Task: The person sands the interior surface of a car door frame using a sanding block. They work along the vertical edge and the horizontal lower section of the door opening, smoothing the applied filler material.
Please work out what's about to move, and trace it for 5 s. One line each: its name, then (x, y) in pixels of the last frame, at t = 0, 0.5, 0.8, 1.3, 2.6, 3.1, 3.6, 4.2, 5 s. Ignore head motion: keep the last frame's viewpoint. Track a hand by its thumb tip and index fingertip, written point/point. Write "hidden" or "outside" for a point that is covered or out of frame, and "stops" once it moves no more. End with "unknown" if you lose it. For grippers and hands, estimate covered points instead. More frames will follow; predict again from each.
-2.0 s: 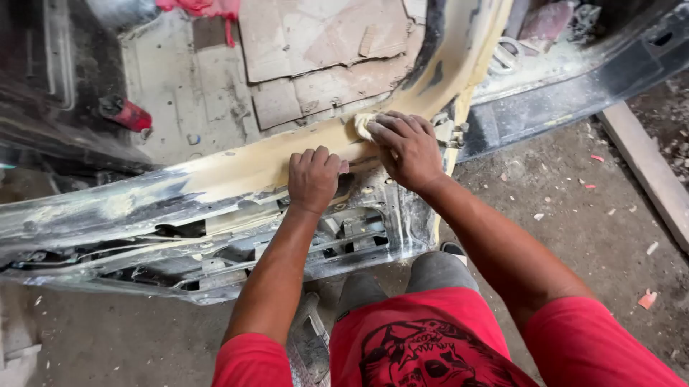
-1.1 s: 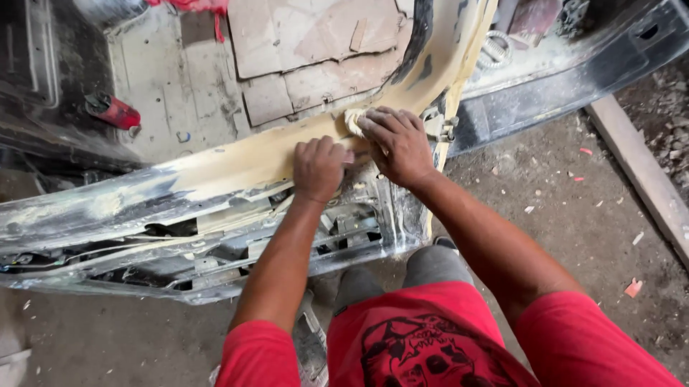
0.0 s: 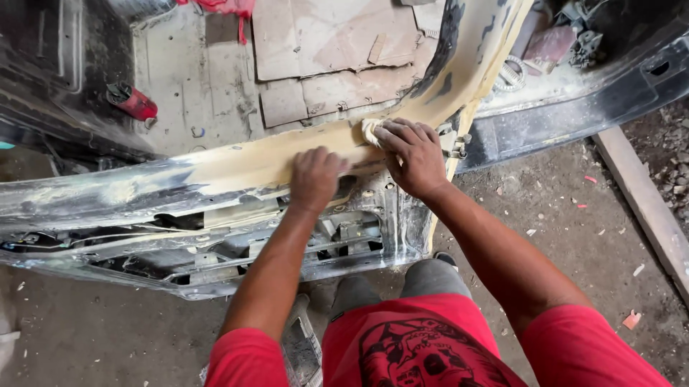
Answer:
folded piece of sandpaper: (344, 167) (357, 165) (347, 168) (343, 169) (333, 168) (339, 168) (330, 170) (321, 170) (337, 166)
left hand: (348, 163)/(333, 166) (362, 160)/(348, 164) (349, 162)/(336, 168) (345, 165)/(330, 170) (337, 165)/(323, 168) (343, 165)/(329, 171) (335, 166)/(321, 172) (326, 167)/(311, 172) (342, 162)/(327, 166)

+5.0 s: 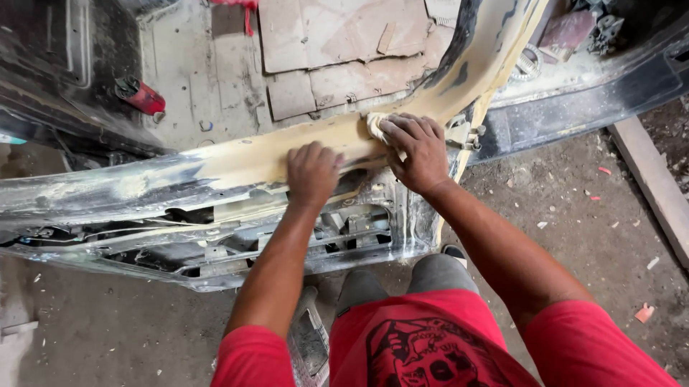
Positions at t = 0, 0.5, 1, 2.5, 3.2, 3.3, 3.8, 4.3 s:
folded piece of sandpaper: (339, 161) (318, 164) (346, 161) (338, 161) (369, 149) (346, 158) (321, 162) (357, 155)
left hand: (344, 157)/(329, 161) (322, 161)/(308, 166) (348, 159)/(336, 162) (342, 157)/(330, 163) (370, 144)/(357, 148) (350, 153)/(336, 155) (327, 159)/(312, 163) (355, 149)/(341, 153)

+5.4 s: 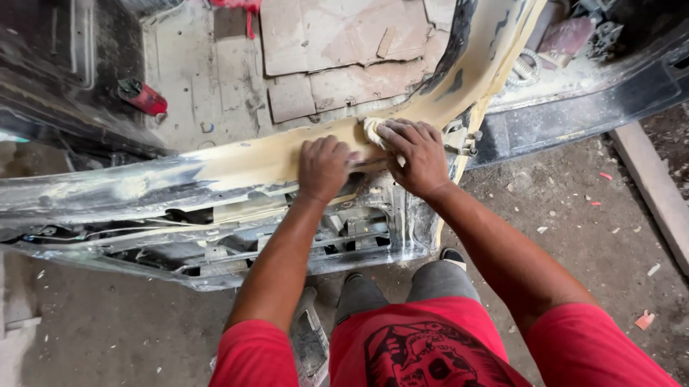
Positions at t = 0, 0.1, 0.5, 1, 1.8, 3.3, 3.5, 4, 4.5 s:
folded piece of sandpaper: (354, 158) (318, 171) (317, 175) (332, 168) (305, 173) (320, 170) (340, 168) (320, 175) (379, 164)
crumpled off-white rag: (375, 131) (375, 133) (374, 136) (376, 134) (371, 137) (388, 134) (384, 136) stops
left hand: (358, 158)/(341, 160) (329, 162)/(316, 163) (322, 171)/(312, 174) (338, 165)/(323, 168) (313, 169)/(297, 173) (329, 171)/(317, 175) (341, 168)/(326, 173) (329, 167)/(315, 172) (372, 158)/(357, 164)
right hand: (392, 153)/(380, 126) (391, 151)/(380, 128) (389, 154)/(378, 131) (392, 155)/(381, 130) (392, 159)/(378, 134) (409, 146)/(391, 132) (404, 151)/(388, 135) stops

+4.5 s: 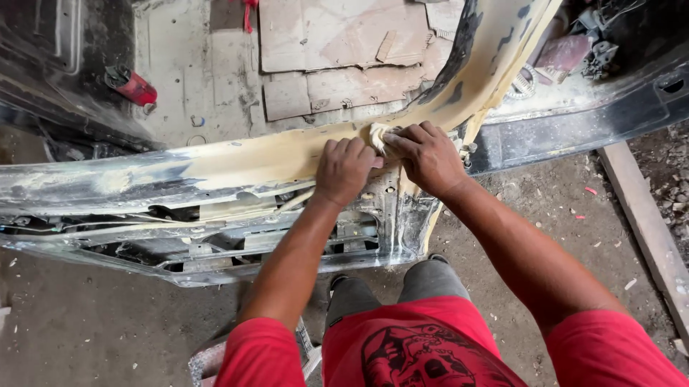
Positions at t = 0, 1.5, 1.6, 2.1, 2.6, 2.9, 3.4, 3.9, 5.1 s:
folded piece of sandpaper: (377, 162) (248, 166) (239, 160) (225, 165) (223, 169) (239, 163) (246, 164) (220, 164) (251, 182)
crumpled off-white rag: (382, 138) (333, 158) (279, 182) (391, 149) (316, 164) (385, 129) (389, 120) (261, 148) (331, 192)
left hand: (370, 156)/(354, 162) (253, 155)/(244, 163) (243, 149)/(236, 154) (226, 157)/(218, 157) (222, 157)/(219, 156) (237, 153)/(235, 153) (243, 154)/(238, 152) (215, 153)/(211, 149) (247, 183)/(243, 173)
right hand: (400, 150)/(386, 135) (344, 167)/(336, 166) (290, 186)/(276, 182) (385, 160)/(390, 152) (332, 172)/(321, 162) (400, 149)/(396, 124) (405, 122)/(405, 116) (236, 180)/(237, 159) (331, 185)/(336, 176)

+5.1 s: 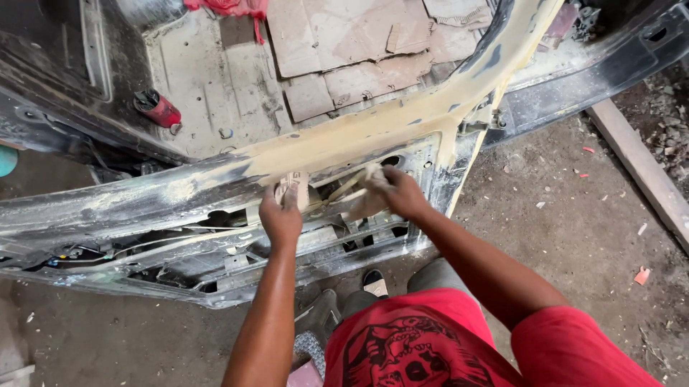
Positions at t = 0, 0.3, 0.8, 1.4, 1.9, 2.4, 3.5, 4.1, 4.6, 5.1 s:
folded piece of sandpaper: (293, 190) (351, 208) (387, 193) (461, 168) (444, 193) (428, 203) (465, 217) (475, 216) (490, 187) (431, 215)
crumpled off-white rag: (370, 189) (389, 205) (423, 194) (479, 156) (494, 169) (475, 260) (475, 260) (474, 275) (465, 251) (452, 216)
left hand: (290, 191)/(284, 182) (353, 203)/(350, 199) (392, 188)/(383, 187) (474, 169)/(468, 163) (445, 190)/(436, 184) (428, 208)/(422, 208) (461, 219)/(460, 220) (465, 217)/(458, 220) (478, 187)/(473, 198) (438, 209)/(433, 203)
right hand: (372, 182)/(372, 174) (404, 203)/(401, 186) (441, 182)/(429, 169) (506, 163)/(491, 156) (529, 122)/(515, 126) (479, 193)/(464, 197) (480, 224)/(469, 233) (469, 289)/(479, 285) unknown

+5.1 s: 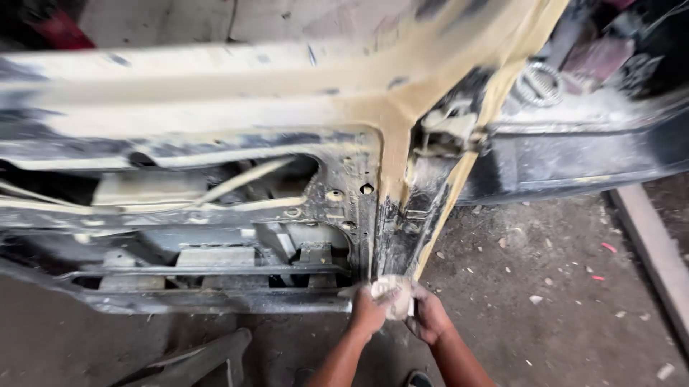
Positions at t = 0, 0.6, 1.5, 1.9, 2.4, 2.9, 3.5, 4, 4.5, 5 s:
folded piece of sandpaper: (389, 295) (334, 225) (293, 225) (284, 226) (392, 209) (432, 209) (469, 187) (560, 103) (546, 113) (574, 90)
crumpled off-white rag: (407, 303) (377, 205) (342, 189) (314, 200) (562, 151) (488, 208) (512, 194) (677, 102) (668, 83) outside
left hand: (397, 291)/(394, 283) (336, 220)/(332, 218) (292, 222)/(287, 219) (286, 219)/(279, 214) (397, 207)/(391, 205) (442, 206)/(429, 194) (486, 222)/(486, 189) (561, 117)/(579, 84) (557, 126)/(566, 93) (588, 103)/(605, 67)
right hand: (403, 290)/(391, 281) (397, 196)/(396, 188) (352, 208)/(346, 191) (322, 222)/(302, 203) (500, 183)/(486, 169) (472, 213)/(458, 204) (495, 193)/(492, 182) (628, 93)/(634, 75) (626, 73)/(659, 37) (649, 38)/outside

